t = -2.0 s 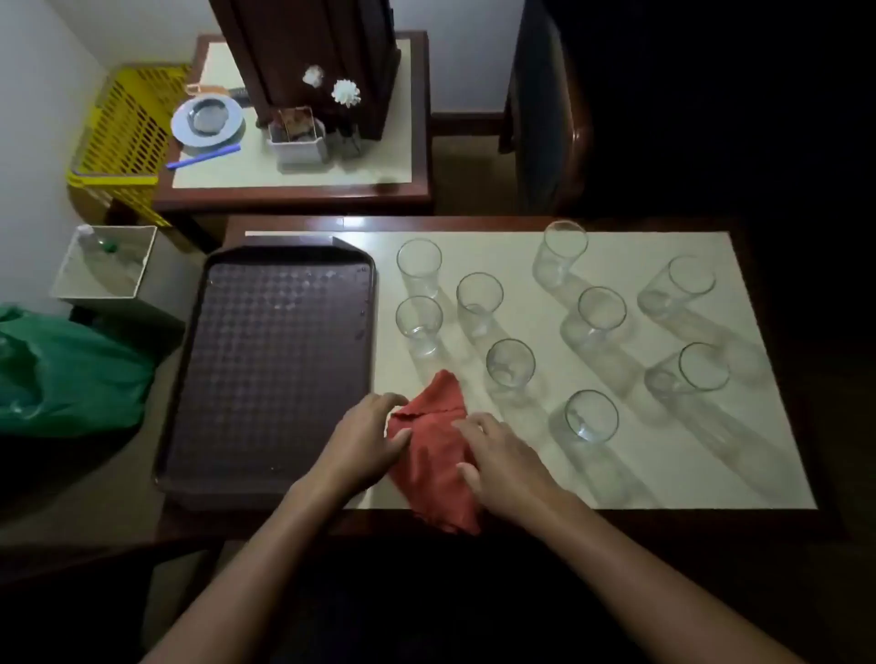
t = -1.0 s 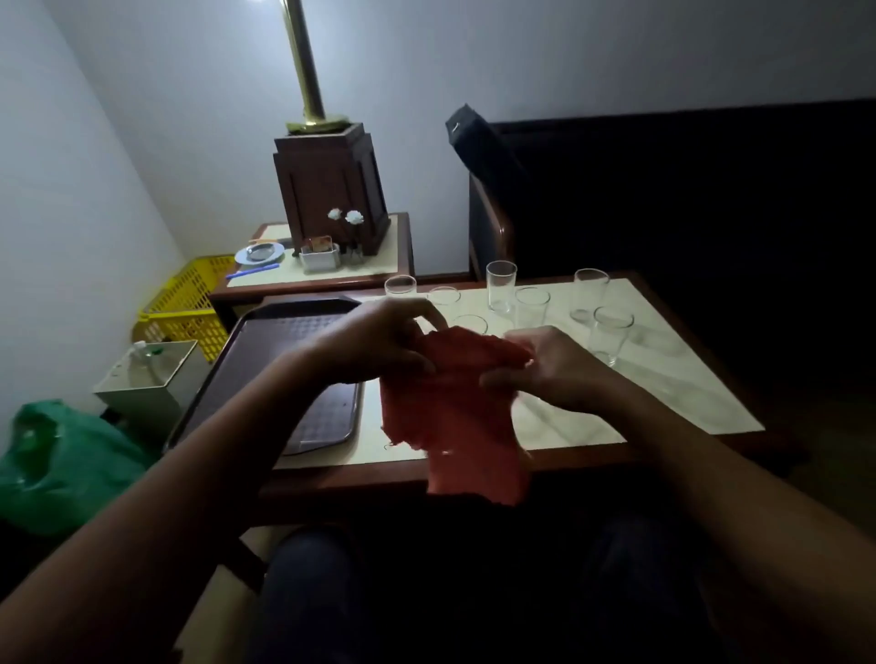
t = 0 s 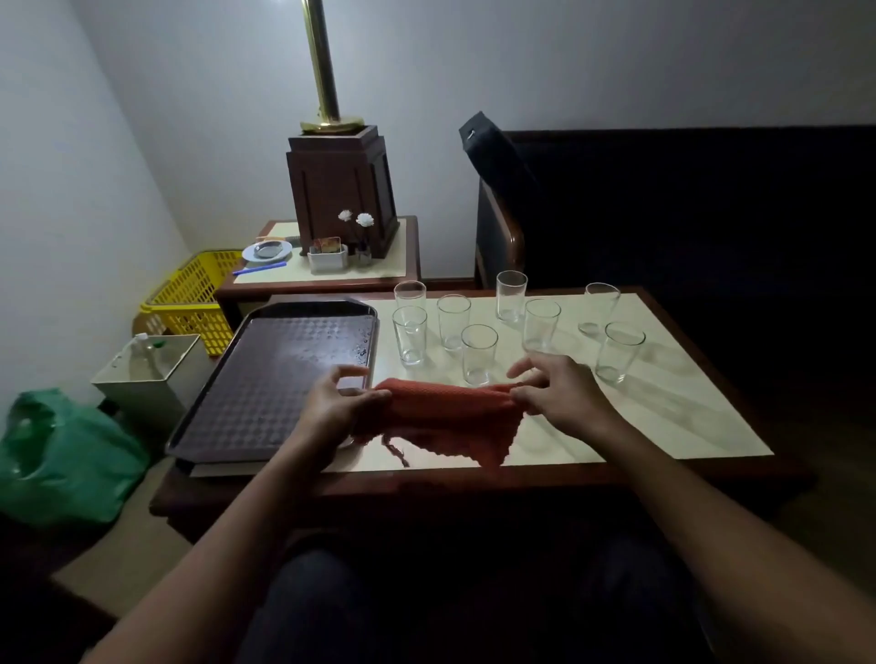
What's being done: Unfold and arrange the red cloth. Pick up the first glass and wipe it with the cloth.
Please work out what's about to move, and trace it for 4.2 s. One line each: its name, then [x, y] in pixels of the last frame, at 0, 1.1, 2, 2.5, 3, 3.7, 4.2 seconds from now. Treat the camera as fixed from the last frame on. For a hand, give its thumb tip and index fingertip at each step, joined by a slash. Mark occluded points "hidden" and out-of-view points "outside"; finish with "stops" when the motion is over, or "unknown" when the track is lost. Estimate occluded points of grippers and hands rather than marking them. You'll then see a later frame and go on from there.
red cloth: [449, 415] [459, 382] [472, 410] [486, 406] [568, 414] [587, 345] [469, 409]
clear drinking glass: [542, 372] [542, 372] [542, 372] [542, 372] [542, 372] [524, 390] [450, 414]
left hand: [391, 397]/[371, 376] [381, 361]/[383, 364] [456, 382]/[455, 378] [452, 383]/[471, 382] [531, 369]/[514, 348] [532, 421]/[519, 378] [463, 464]/[453, 385]
right hand: [518, 395]/[511, 381] [520, 359]/[518, 358] [500, 380]/[487, 361] [535, 407]/[505, 399] [568, 407]/[563, 372] [598, 358]/[604, 342] [493, 420]/[488, 372]

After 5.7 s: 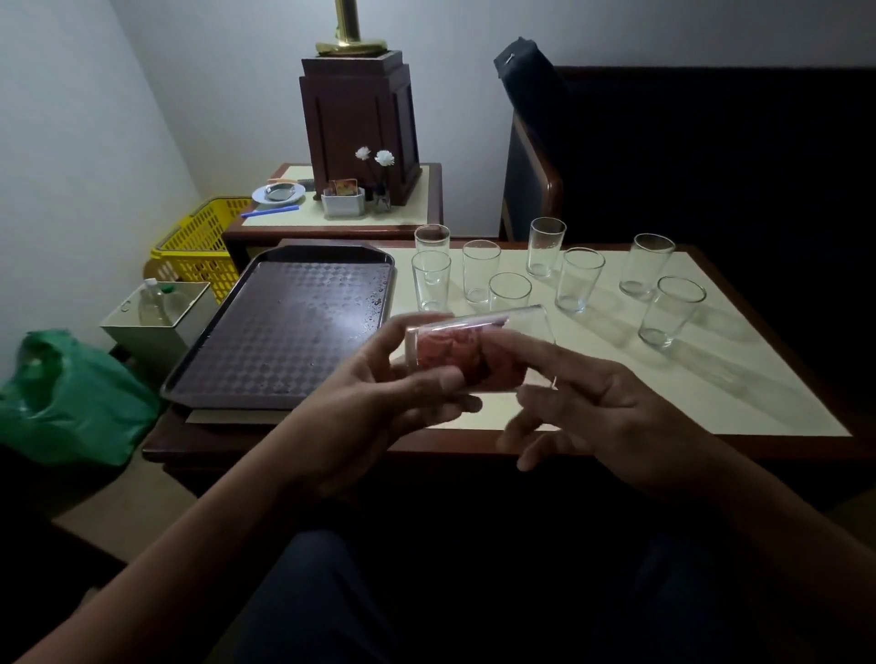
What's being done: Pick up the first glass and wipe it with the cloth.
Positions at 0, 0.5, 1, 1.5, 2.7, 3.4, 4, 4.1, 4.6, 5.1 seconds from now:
red cloth: [468, 356] [473, 371] [478, 361] [465, 382] [486, 377] [532, 382] [599, 341] [579, 354] [523, 373] [547, 377]
clear drinking glass: [479, 352] [470, 373] [482, 357] [470, 378] [473, 377] [470, 387] [466, 375] [473, 374] [469, 380] [478, 391]
left hand: [461, 385]/[461, 335] [464, 398]/[454, 342] [449, 333]/[472, 349] [460, 376]/[460, 357] [456, 402]/[449, 353] [457, 378]/[452, 362] [449, 383]/[448, 348] [446, 381]/[454, 353] [453, 401]/[455, 349] [448, 375]/[461, 373]
right hand: [527, 401]/[484, 338] [509, 407]/[481, 353] [526, 404]/[497, 345] [506, 418]/[480, 366] [528, 389]/[508, 370] [558, 374]/[537, 339] [574, 353]/[592, 310] [556, 374]/[577, 312] [539, 395]/[540, 348] [522, 401]/[550, 343]

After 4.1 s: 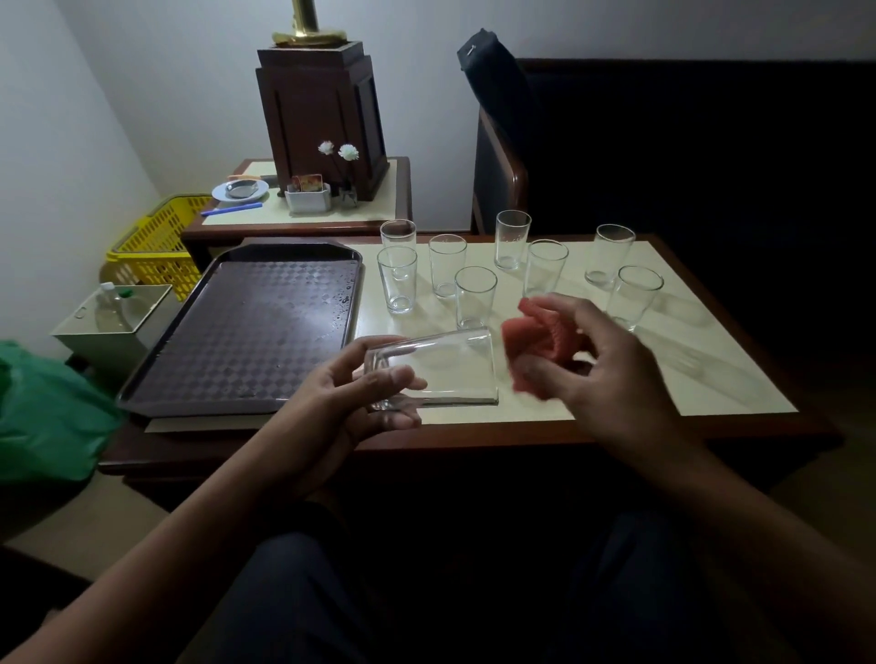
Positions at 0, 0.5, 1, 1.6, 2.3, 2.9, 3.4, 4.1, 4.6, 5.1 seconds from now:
red cloth: [537, 345] [482, 367] [506, 369] [503, 385] [488, 410] [494, 407] [490, 404] [497, 391] [531, 388] [478, 417]
clear drinking glass: [433, 370] [427, 376] [438, 386] [441, 406] [462, 424] [463, 424] [454, 423] [457, 403] [434, 399] [435, 410]
left hand: [404, 378]/[415, 349] [409, 398]/[414, 346] [407, 372]/[423, 369] [419, 370]/[428, 400] [433, 381]/[440, 435] [428, 379]/[437, 477] [437, 376]/[435, 440] [440, 418]/[438, 378] [423, 394]/[414, 380] [417, 392]/[419, 382]
right hand: [516, 366]/[534, 304] [496, 387]/[499, 341] [482, 394]/[508, 336] [491, 400]/[498, 362] [487, 408]/[499, 378] [486, 408]/[504, 339] [484, 410]/[499, 341] [488, 398]/[489, 367] [521, 391]/[516, 374] [462, 450]/[445, 374]

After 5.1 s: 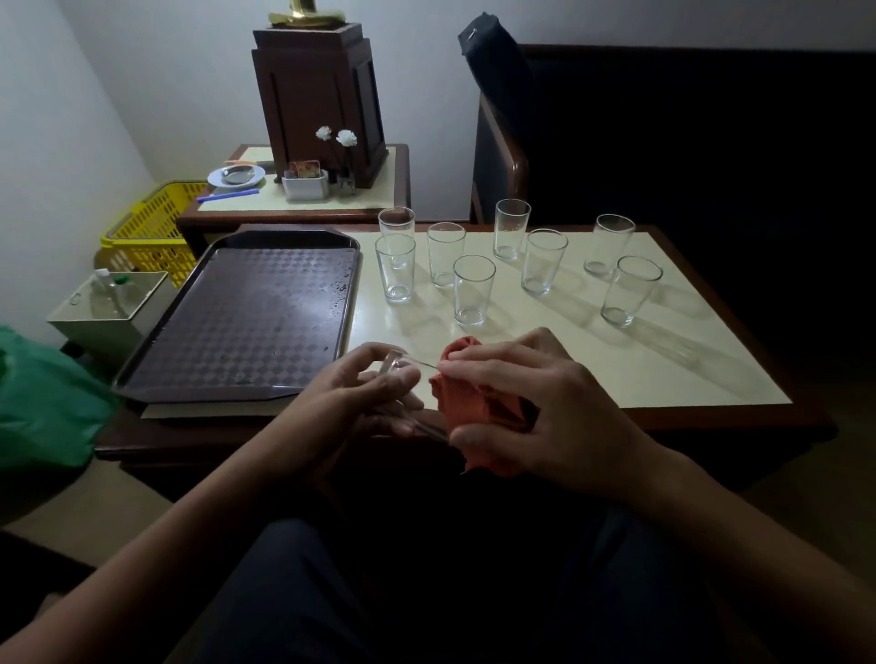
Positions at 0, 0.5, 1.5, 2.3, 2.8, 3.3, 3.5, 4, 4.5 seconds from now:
red cloth: [475, 404] [474, 393] [482, 407] [506, 367] [479, 398] [516, 371] [492, 405] stops
clear drinking glass: [431, 397] [428, 399] [432, 405] [445, 375] [424, 366] [442, 397] [439, 399] [447, 393] [432, 405]
left hand: [413, 379]/[416, 369] [420, 355]/[419, 386] [417, 366]/[431, 390] [440, 388]/[436, 360] [420, 365]/[431, 365] [454, 444]/[448, 374] [436, 398]/[412, 375] [435, 395]/[426, 357] [422, 357]/[417, 393]
right hand: [458, 436]/[442, 360] [458, 439]/[443, 389] [454, 446]/[444, 380] [478, 385]/[461, 357] [473, 371]/[453, 348] [526, 328]/[490, 340] [483, 369]/[453, 364] [462, 388]/[461, 356] [453, 436]/[450, 371]

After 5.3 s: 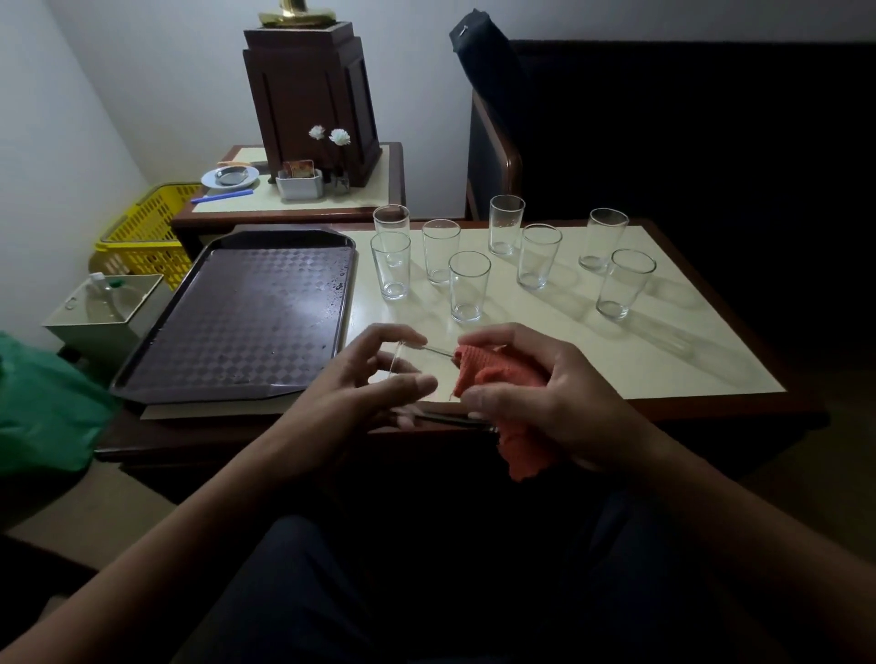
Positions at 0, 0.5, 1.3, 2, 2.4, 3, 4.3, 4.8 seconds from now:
red cloth: [505, 397] [493, 396] [508, 376] [481, 392] [497, 408] [458, 394] [433, 433] [457, 410]
clear drinking glass: [441, 387] [432, 384] [449, 364] [437, 380] [441, 395] [417, 351] [404, 408] [409, 404]
left hand: [438, 378]/[426, 346] [425, 364]/[425, 356] [429, 375]/[428, 331] [417, 347]/[423, 349] [430, 419]/[429, 348] [406, 342]/[454, 369] [393, 340]/[452, 378] [395, 332]/[446, 375]
right hand: [465, 409]/[458, 348] [457, 423]/[448, 358] [506, 326]/[463, 353] [464, 376]/[449, 328] [450, 418]/[434, 392] [461, 386]/[447, 327] [439, 432]/[427, 418] [466, 394]/[453, 377]

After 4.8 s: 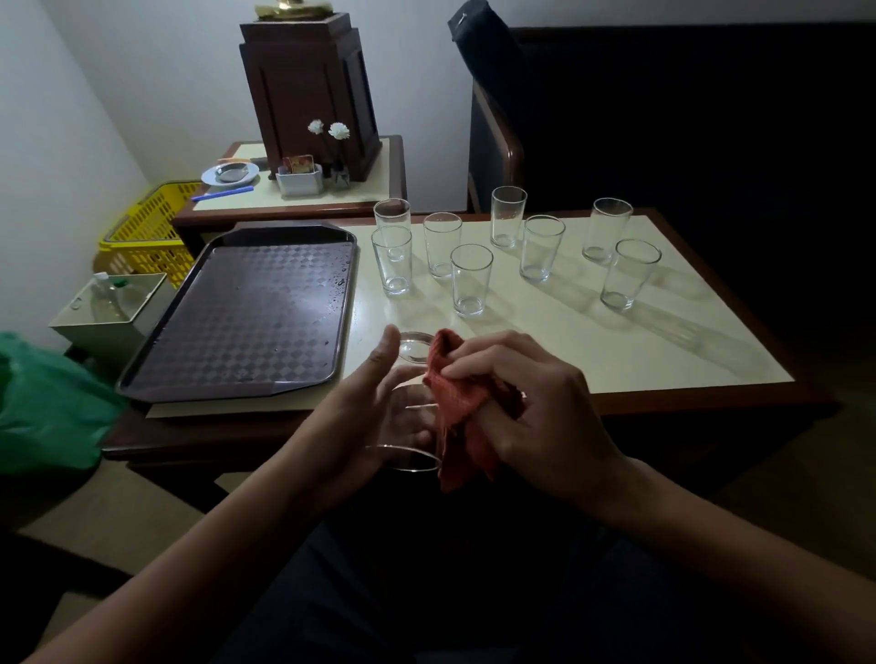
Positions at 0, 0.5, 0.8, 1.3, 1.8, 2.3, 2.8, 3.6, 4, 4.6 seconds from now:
red cloth: [460, 405] [461, 411] [462, 405] [444, 437] [451, 421] [467, 411] [432, 368] [494, 396] [466, 350] [450, 312]
clear drinking glass: [412, 400] [419, 397] [413, 393] [397, 386] [399, 392] [409, 383] [406, 382] [387, 344] [308, 301] [322, 239]
left hand: [396, 327]/[449, 370] [395, 340]/[430, 360] [412, 340]/[427, 362] [388, 333]/[415, 344] [402, 350]/[426, 373] [411, 354]/[425, 353] [407, 361]/[421, 363] [385, 377]/[354, 326] [315, 288]/[288, 262] [335, 237]/[308, 211]
right hand: [469, 388]/[455, 372] [467, 400]/[453, 386] [468, 386]/[462, 374] [439, 420]/[440, 415] [469, 405]/[442, 394] [475, 375]/[457, 356] [470, 400]/[430, 352] [479, 373]/[465, 387] [465, 326]/[458, 302] [454, 295]/[441, 274]

